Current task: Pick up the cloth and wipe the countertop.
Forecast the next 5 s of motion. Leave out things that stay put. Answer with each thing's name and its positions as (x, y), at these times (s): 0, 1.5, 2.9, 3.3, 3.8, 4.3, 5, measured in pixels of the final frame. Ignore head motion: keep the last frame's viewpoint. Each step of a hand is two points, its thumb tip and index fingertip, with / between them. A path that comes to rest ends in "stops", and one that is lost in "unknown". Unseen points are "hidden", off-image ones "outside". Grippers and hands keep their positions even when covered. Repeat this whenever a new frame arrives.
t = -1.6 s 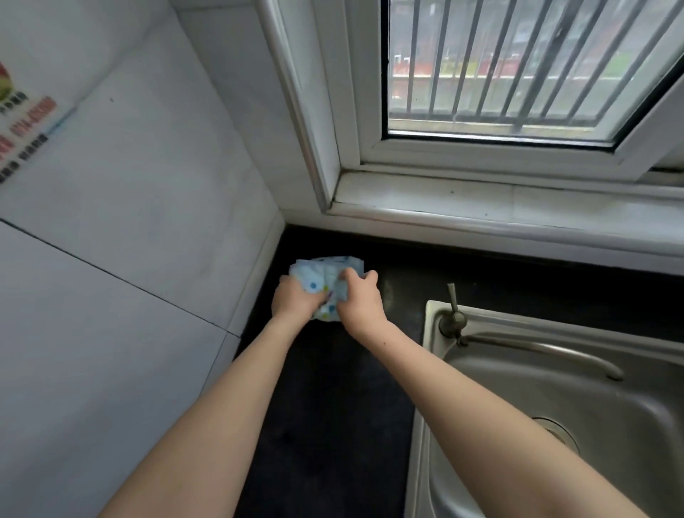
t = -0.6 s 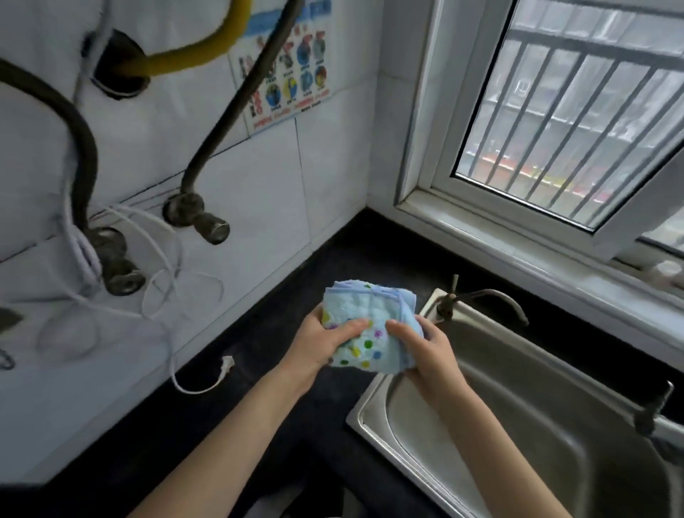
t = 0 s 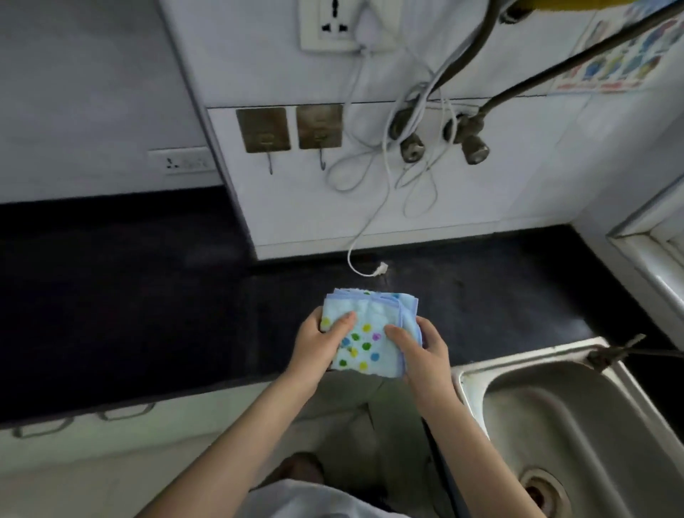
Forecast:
light blue polka-dot cloth: (370, 332) (115, 322) (150, 310) (163, 298) (167, 274) (209, 259) (214, 316)
left hand: (354, 314)/(350, 311) (97, 336)/(103, 315) (141, 312)/(151, 290) (111, 305)/(121, 288) stops
right hand: (386, 328)/(393, 322) (107, 334)/(122, 312) (144, 310)/(163, 294) (131, 314)/(146, 288) (139, 281)/(153, 259) (186, 259)/(201, 242) (195, 302)/(221, 286)

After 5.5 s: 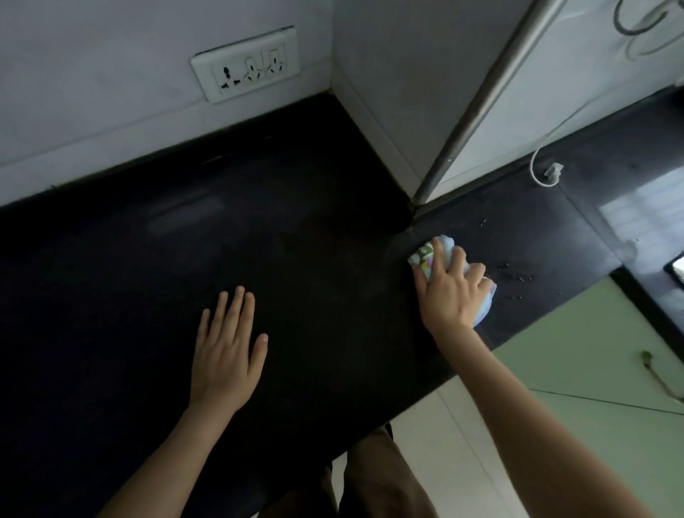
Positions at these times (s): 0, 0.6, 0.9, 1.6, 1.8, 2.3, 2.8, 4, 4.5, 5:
light blue polka-dot cloth: (452, 278) (393, 275) (331, 334) (247, 391) (209, 284) (215, 422) (184, 344) (282, 268) (290, 320) (297, 263)
left hand: (262, 331)/(246, 296) (258, 331)/(244, 296) (236, 344)/(231, 309) (109, 432)/(88, 407) (108, 431)/(88, 406) (102, 443)/(87, 408) (107, 441)/(92, 407) (201, 329)/(196, 297) stops
right hand: (417, 265)/(439, 238) (357, 281)/(367, 250) (319, 369)/(286, 337) (248, 435)/(198, 428) (191, 314)/(161, 289) (212, 466)/(165, 457) (159, 369)/(145, 329) (256, 280)/(256, 249) (269, 349)/(249, 314) (266, 270)/(271, 241)

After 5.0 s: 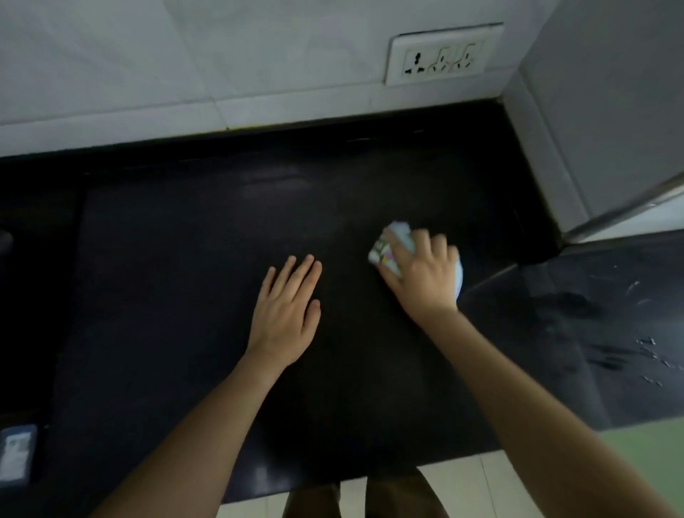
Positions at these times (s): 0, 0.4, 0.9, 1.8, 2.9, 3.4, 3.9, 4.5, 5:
light blue polka-dot cloth: (416, 263) (546, 311) (491, 358) (402, 235) (379, 374) (380, 399) (381, 382) (371, 376) (387, 369)
left hand: (314, 299)/(312, 264) (395, 329)/(399, 290) (399, 329)/(403, 290) (346, 335)/(346, 300) (287, 392)/(284, 345) (341, 403)/(325, 377) (349, 372)/(334, 371) (337, 370)/(309, 360) (338, 375)/(326, 360)
right hand: (384, 260)/(395, 234) (517, 297)/(531, 275) (456, 363)/(456, 321) (375, 247)/(368, 213) (353, 409)/(334, 364) (385, 389)/(378, 334) (371, 366)/(377, 339) (369, 367)/(373, 352) (388, 361)/(390, 328)

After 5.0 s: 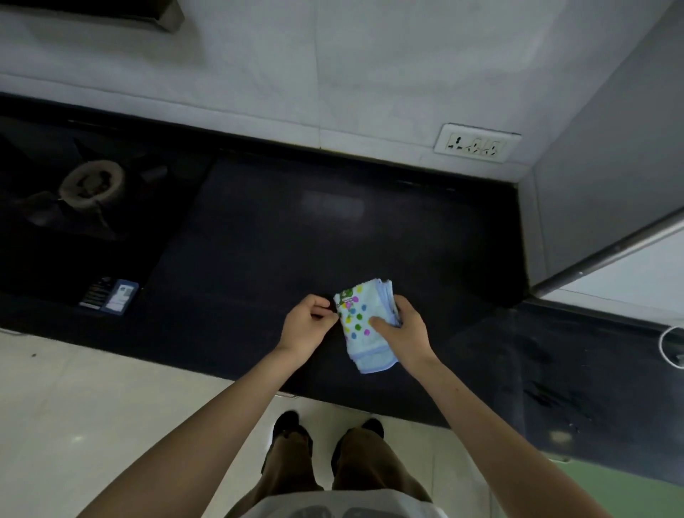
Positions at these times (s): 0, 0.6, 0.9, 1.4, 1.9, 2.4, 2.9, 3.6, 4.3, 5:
light blue polka-dot cloth: (369, 325) (418, 331) (421, 462) outside outside outside outside outside outside outside
left hand: (336, 314)/(331, 304) (388, 324)/(401, 269) (398, 437)/(426, 415) outside outside outside outside outside outside outside
right hand: (372, 318)/(380, 301) (414, 349)/(434, 323) (416, 491)/(437, 476) outside outside outside outside outside outside outside

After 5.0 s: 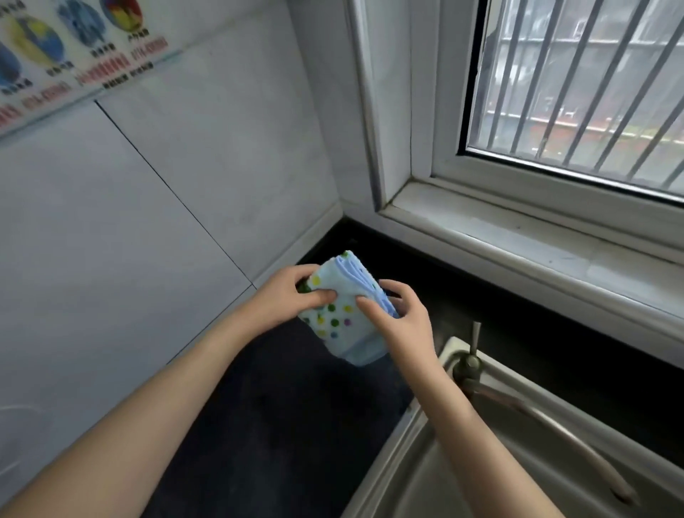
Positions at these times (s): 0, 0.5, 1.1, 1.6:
light blue polka-dot cloth: (347, 309) (362, 266) stops
left hand: (336, 294)/(339, 281) (344, 254)/(336, 247) (350, 274)/(351, 246) (351, 276)/(353, 248)
right hand: (359, 298)/(374, 281) (375, 273)/(388, 267) (373, 273)/(389, 263) (355, 275)/(365, 259)

